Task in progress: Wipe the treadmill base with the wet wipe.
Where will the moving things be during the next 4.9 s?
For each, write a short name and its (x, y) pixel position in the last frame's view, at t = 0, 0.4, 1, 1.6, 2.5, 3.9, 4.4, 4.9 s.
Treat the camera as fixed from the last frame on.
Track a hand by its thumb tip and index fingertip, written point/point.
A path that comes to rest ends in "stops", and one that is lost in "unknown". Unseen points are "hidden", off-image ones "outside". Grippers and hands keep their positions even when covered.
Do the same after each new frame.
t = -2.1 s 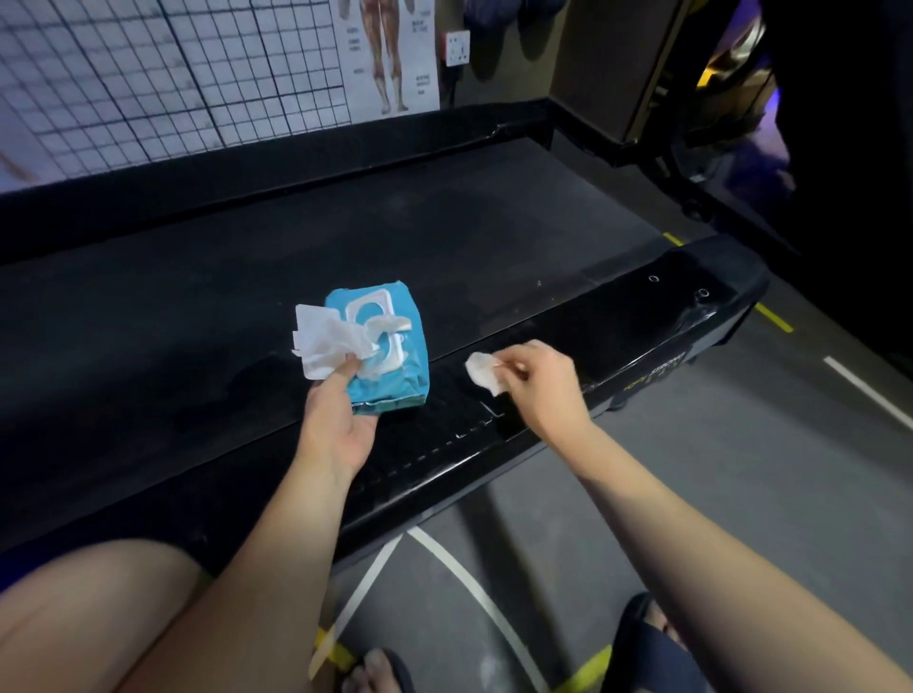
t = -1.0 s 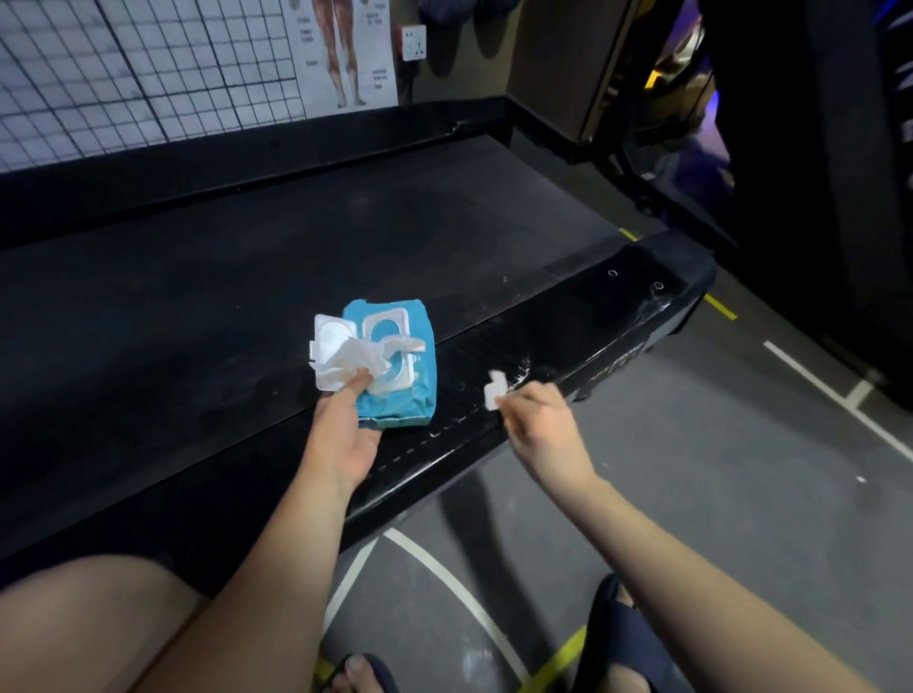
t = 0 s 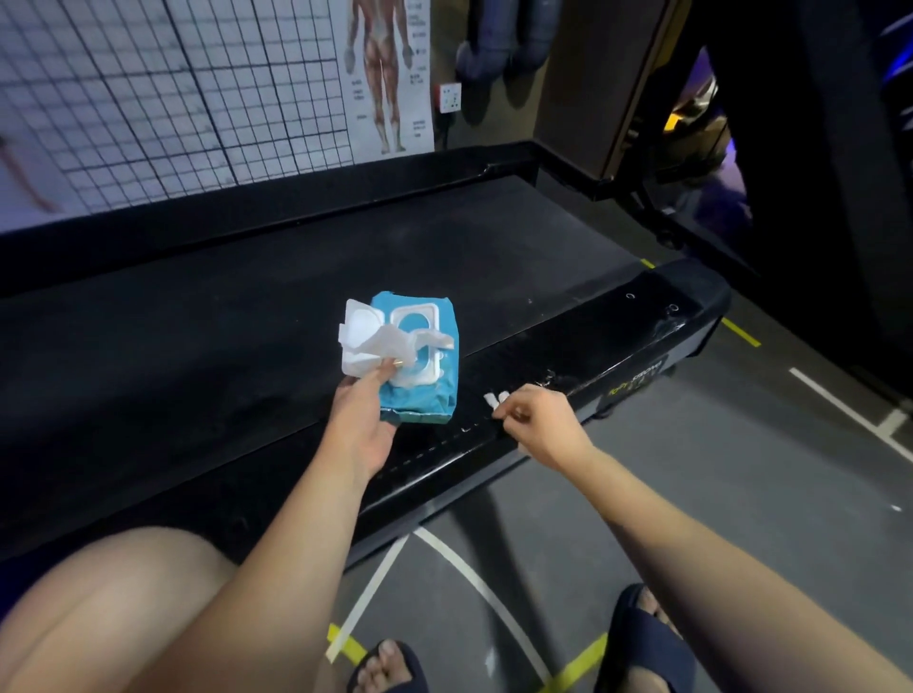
blue wet wipe pack: (414, 357) (400, 396) (336, 430) (290, 427) (264, 477) (337, 425) (354, 418) (364, 417)
small crumpled white wet wipe: (496, 402) (511, 394) (459, 422) (329, 522) hidden hidden hidden hidden
folded white wet wipe: hidden hidden hidden hidden (232, 453) (479, 410) (505, 380) (528, 380)
left hand: (402, 360)/(395, 346) (386, 400)/(374, 384) (320, 435)/(310, 415) (272, 428)/(271, 405) (238, 475)/(240, 453) (322, 423)/(315, 408) (341, 414)/(331, 397) (349, 414)/(339, 399)
right hand: (515, 422)/(500, 419) (534, 418)/(524, 418) (466, 443)/(476, 440) (338, 516)/(341, 510) (279, 476)/(260, 425) (480, 442)/(466, 415) (524, 402)/(511, 373) (561, 401)/(533, 381)

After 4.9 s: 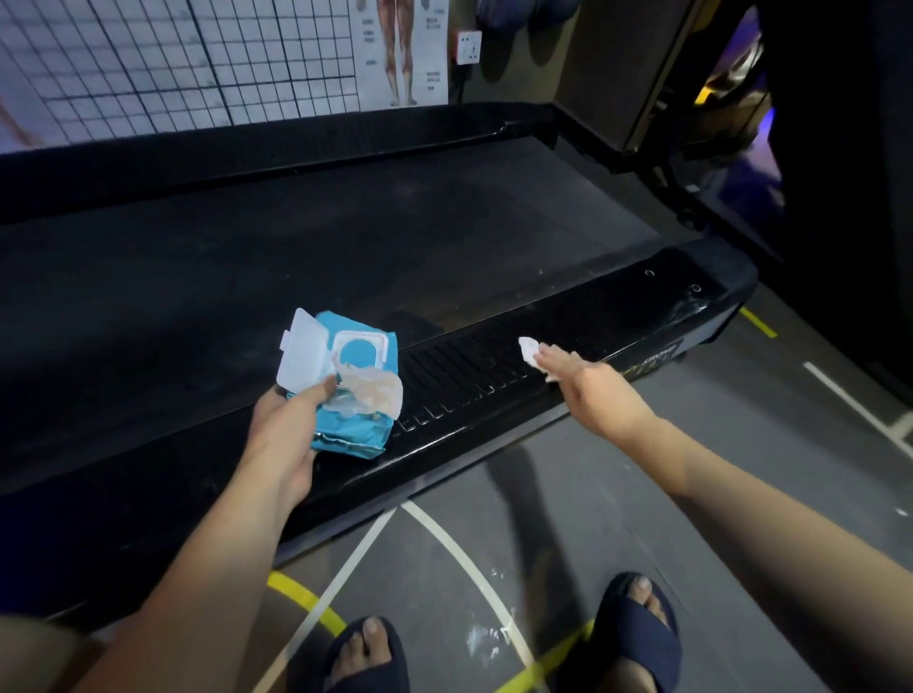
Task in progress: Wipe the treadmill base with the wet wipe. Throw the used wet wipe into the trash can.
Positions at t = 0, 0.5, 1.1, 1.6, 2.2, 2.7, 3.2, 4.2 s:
blue wet wipe pack: (354, 384) (351, 381) (336, 376) (329, 377) (357, 369) (397, 330) (362, 264) outside
folded white wet wipe: (535, 356) (563, 334) (512, 383) (550, 361) (597, 344) (499, 382) (411, 394) (293, 493)
left hand: (337, 379)/(327, 363) (333, 375)/(325, 361) (316, 372)/(311, 359) (308, 372)/(302, 359) (338, 365)/(331, 352) (385, 329)/(375, 320) (363, 265)/(340, 254) outside
right hand: (569, 381)/(540, 357) (560, 360)/(539, 347) (506, 412)/(489, 398) (529, 386)/(520, 361) (563, 347)/(562, 340) (479, 426)/(465, 396) (393, 442)/(362, 415) (291, 552)/(269, 537)

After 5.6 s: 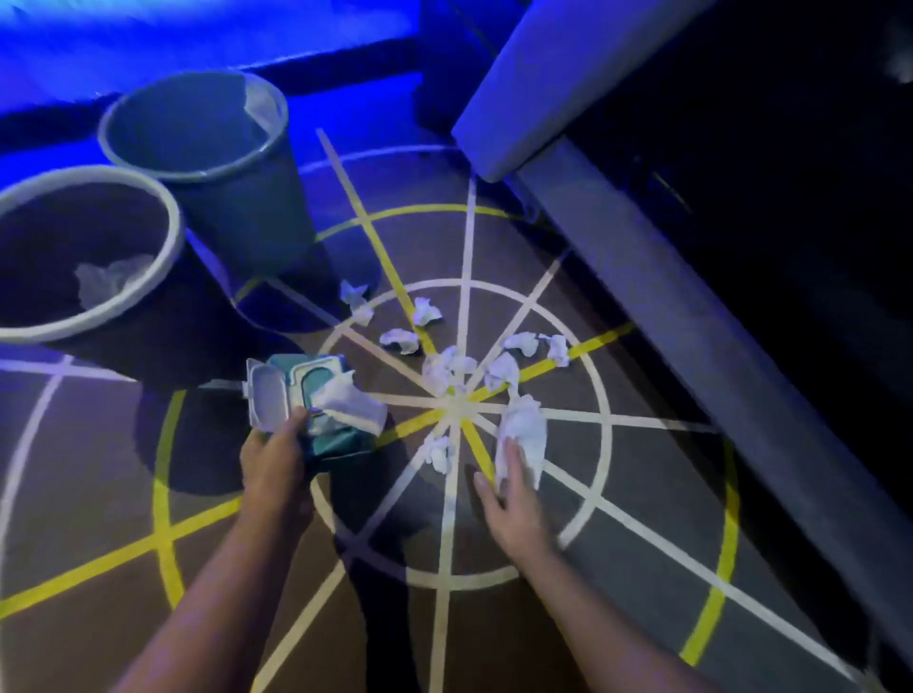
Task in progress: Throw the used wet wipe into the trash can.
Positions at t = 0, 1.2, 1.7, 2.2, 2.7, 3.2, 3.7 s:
blue wet wipe pack: (317, 409) (330, 388) (255, 424) (226, 439) (171, 468) outside hidden
bunch of crumpled used wipes: (454, 366) (440, 379) (411, 332) (387, 313) (55, 167) outside hidden
left hand: (308, 413)/(303, 406) (321, 392)/(320, 383) (244, 431)/(240, 418) (214, 452)/(210, 437) (162, 474)/(156, 474) outside unknown
right hand: (477, 476)/(504, 438) (429, 396)/(451, 346) (386, 347)/(406, 288) (350, 328)/(362, 312) outside/(22, 150) outside/(57, 42) unknown

